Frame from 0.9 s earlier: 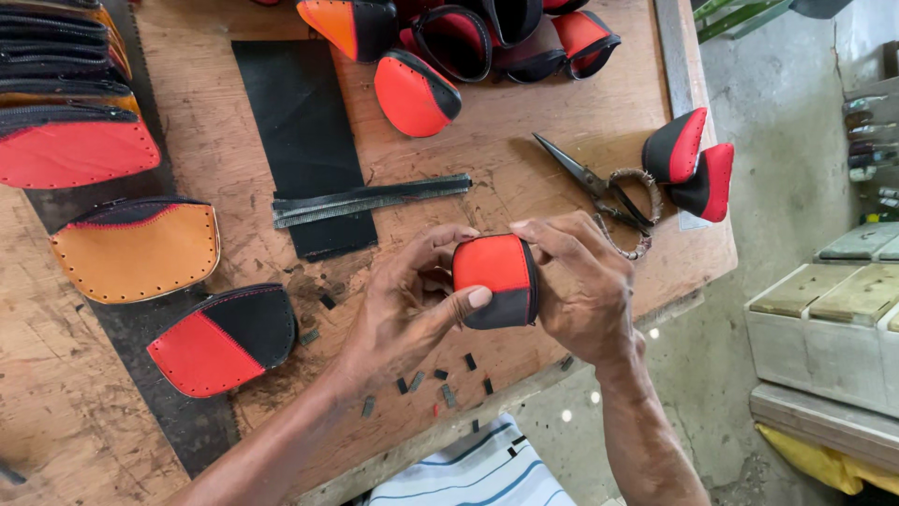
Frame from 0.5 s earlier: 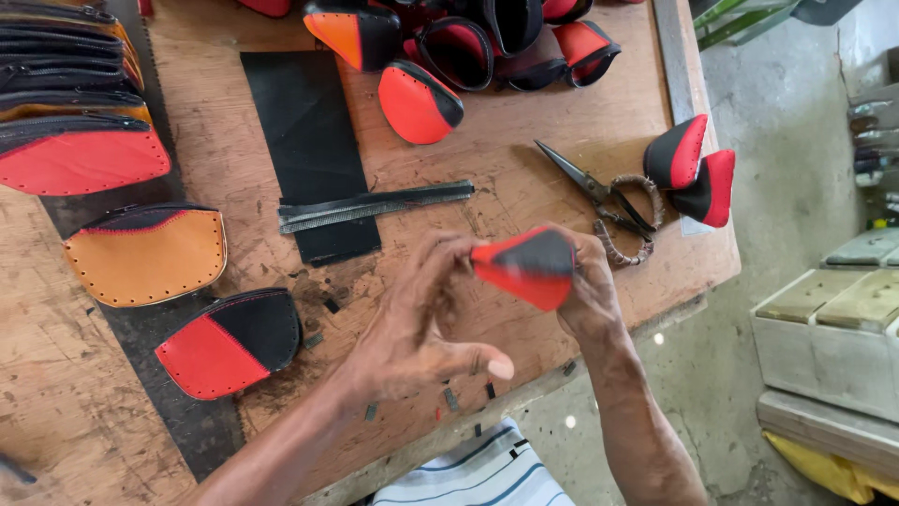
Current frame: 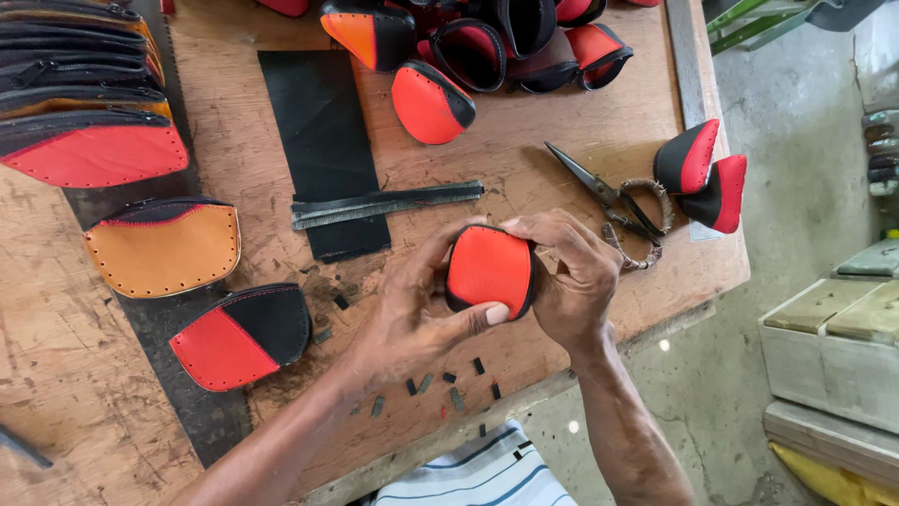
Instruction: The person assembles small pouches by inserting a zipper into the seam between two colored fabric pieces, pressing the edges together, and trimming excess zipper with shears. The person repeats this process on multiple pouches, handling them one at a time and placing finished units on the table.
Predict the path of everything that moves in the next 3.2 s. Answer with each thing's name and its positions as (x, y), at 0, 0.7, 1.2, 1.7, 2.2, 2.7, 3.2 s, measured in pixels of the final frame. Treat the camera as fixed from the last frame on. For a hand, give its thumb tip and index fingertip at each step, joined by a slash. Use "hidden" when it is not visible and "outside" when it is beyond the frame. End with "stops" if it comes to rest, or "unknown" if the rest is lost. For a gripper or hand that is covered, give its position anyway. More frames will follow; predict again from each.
red and black zippered leather pouch: (490, 271) (496, 266) (487, 290) (465, 283) (496, 270) outside hidden
left hand: (502, 311)/(485, 232) (483, 277)/(472, 216) (493, 304)/(477, 220) (494, 294)/(485, 242) (450, 233)/(456, 244) (449, 247)/(442, 260) (455, 269)/(462, 248)
right hand: (504, 246)/(517, 220) (505, 230)/(522, 234) (508, 252)/(508, 234) (499, 271)/(503, 229) (511, 251)/(494, 234) (546, 159)/(517, 71) (364, 330)/(326, 302)

